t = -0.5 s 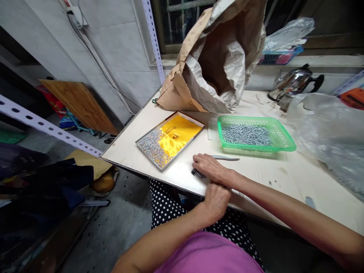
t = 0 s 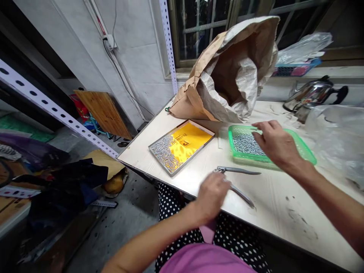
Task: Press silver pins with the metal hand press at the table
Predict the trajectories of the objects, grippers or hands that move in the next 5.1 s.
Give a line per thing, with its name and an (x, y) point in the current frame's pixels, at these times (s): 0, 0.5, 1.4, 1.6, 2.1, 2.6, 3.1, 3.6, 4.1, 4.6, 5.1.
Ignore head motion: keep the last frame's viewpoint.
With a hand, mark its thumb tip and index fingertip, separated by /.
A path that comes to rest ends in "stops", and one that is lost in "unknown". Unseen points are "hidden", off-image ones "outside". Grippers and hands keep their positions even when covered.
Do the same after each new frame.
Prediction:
metal hand press: (229, 180) (226, 181) (223, 177) (224, 177) (223, 178) (225, 179) (221, 187) (221, 185) (230, 187) (231, 183) (218, 177)
left hand: (226, 187)/(230, 185) (190, 154)/(192, 156) (214, 179)/(212, 178) (217, 179)/(214, 179) (221, 182)/(216, 183) (219, 186)/(215, 186) (222, 198)/(214, 195) (218, 195)/(212, 199) (234, 196)/(237, 177) (235, 184)/(230, 182) (245, 207)/(245, 191)
right hand: (254, 132)/(253, 127) (234, 191)/(229, 185) (238, 185)/(234, 185) (238, 184)/(234, 185) (237, 184)/(234, 184) (237, 185)/(233, 186) (234, 197)/(232, 167) (235, 195)/(238, 181) (239, 203)/(238, 180) (239, 183)/(239, 184) (241, 171)/(238, 170)

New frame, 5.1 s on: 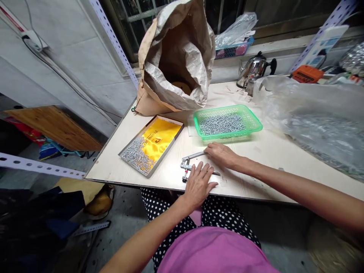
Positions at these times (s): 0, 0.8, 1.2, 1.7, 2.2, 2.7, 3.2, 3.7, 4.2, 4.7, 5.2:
left hand: (216, 184)/(214, 170) (217, 189)/(213, 176) (160, 152)/(161, 151) (167, 144)/(168, 142) (162, 146)/(166, 145) (162, 145)/(165, 147) (185, 170)/(183, 171) (188, 172)/(184, 175) (189, 175)/(184, 177) (189, 179)/(184, 181) (189, 180)/(184, 184)
right hand: (209, 153)/(207, 153) (176, 173)/(178, 174) (216, 125)/(214, 122) (205, 175)/(199, 171) (204, 173)/(200, 171) (206, 171)/(200, 170) (206, 171)/(202, 171) (206, 170)/(203, 171) (206, 171)/(203, 172) (204, 178)/(200, 152) (204, 177)/(205, 162)

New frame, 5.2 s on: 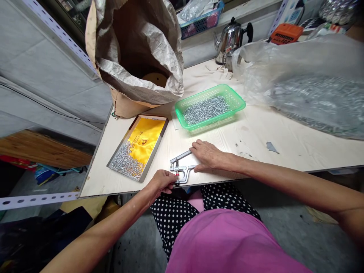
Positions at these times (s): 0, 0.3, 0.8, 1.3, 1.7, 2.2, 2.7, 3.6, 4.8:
metal hand press: (184, 168) (187, 165) (191, 163) (189, 158) (177, 164) (172, 167) (179, 170) (167, 172) (167, 172)
left hand: (181, 177)/(176, 182) (186, 175)/(184, 163) (195, 167)/(191, 157) (194, 164)/(190, 152) (207, 177)/(202, 165) (208, 181)/(202, 167) (218, 183)/(210, 165) (123, 158)/(128, 155) (132, 156)/(132, 157)
right hand: (195, 170)/(195, 155) (194, 169)/(194, 157) (199, 163)/(197, 157) (197, 162)/(195, 150) (193, 141)/(195, 142) (167, 172)/(170, 171) (174, 167)/(175, 168) (192, 131)/(189, 129) (160, 161)/(156, 159)

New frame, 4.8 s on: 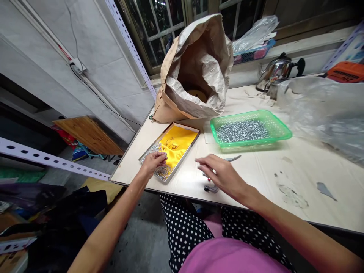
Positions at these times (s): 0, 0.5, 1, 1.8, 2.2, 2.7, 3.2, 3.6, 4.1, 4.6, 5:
metal hand press: (216, 179) (216, 179) (216, 179) (216, 179) (216, 179) (216, 179) (223, 175) (225, 175) (227, 179) (225, 181) (224, 182)
left hand: (169, 156)/(165, 156) (169, 160)/(165, 160) (162, 157)/(160, 157) (164, 151)/(162, 154) (162, 152)/(160, 155) (189, 175)/(186, 174) (208, 180)/(205, 183) (212, 182)/(208, 185) (216, 187)/(206, 188) (215, 191)/(207, 194) (214, 191)/(207, 194)
right hand: (201, 166)/(195, 163) (165, 157)/(166, 159) (161, 154)/(162, 156) (162, 150)/(163, 152) (163, 150)/(164, 152) (195, 158)/(190, 153) (236, 184)/(230, 180) (237, 184)/(231, 181) (236, 186)/(233, 183) (228, 191)/(222, 162) (228, 189)/(227, 170)

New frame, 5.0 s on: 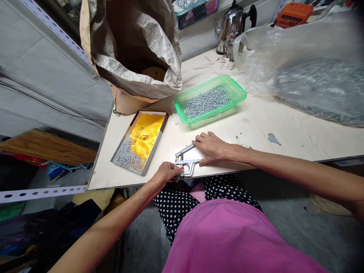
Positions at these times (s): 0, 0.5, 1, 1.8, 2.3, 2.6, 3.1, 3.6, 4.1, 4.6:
metal hand press: (188, 161) (193, 158) (192, 158) (176, 162) (170, 166) (164, 169) (168, 162) (168, 162) (174, 159) (183, 155)
left hand: (186, 170)/(180, 175) (196, 169)/(195, 149) (195, 162)/(192, 153) (202, 173)/(198, 160) (197, 169)/(196, 159) (201, 171)/(200, 163) (201, 171)/(199, 162) (173, 160)/(169, 161) (176, 168)/(172, 167) (174, 164)/(177, 163)
right hand: (199, 164)/(195, 147) (200, 163)/(198, 152) (200, 157)/(199, 154) (195, 147)/(192, 143) (171, 177)/(161, 172) (175, 152)/(176, 154) (189, 140)/(190, 141) (184, 161)/(182, 158) (188, 159)/(186, 157) (196, 155)/(193, 155)

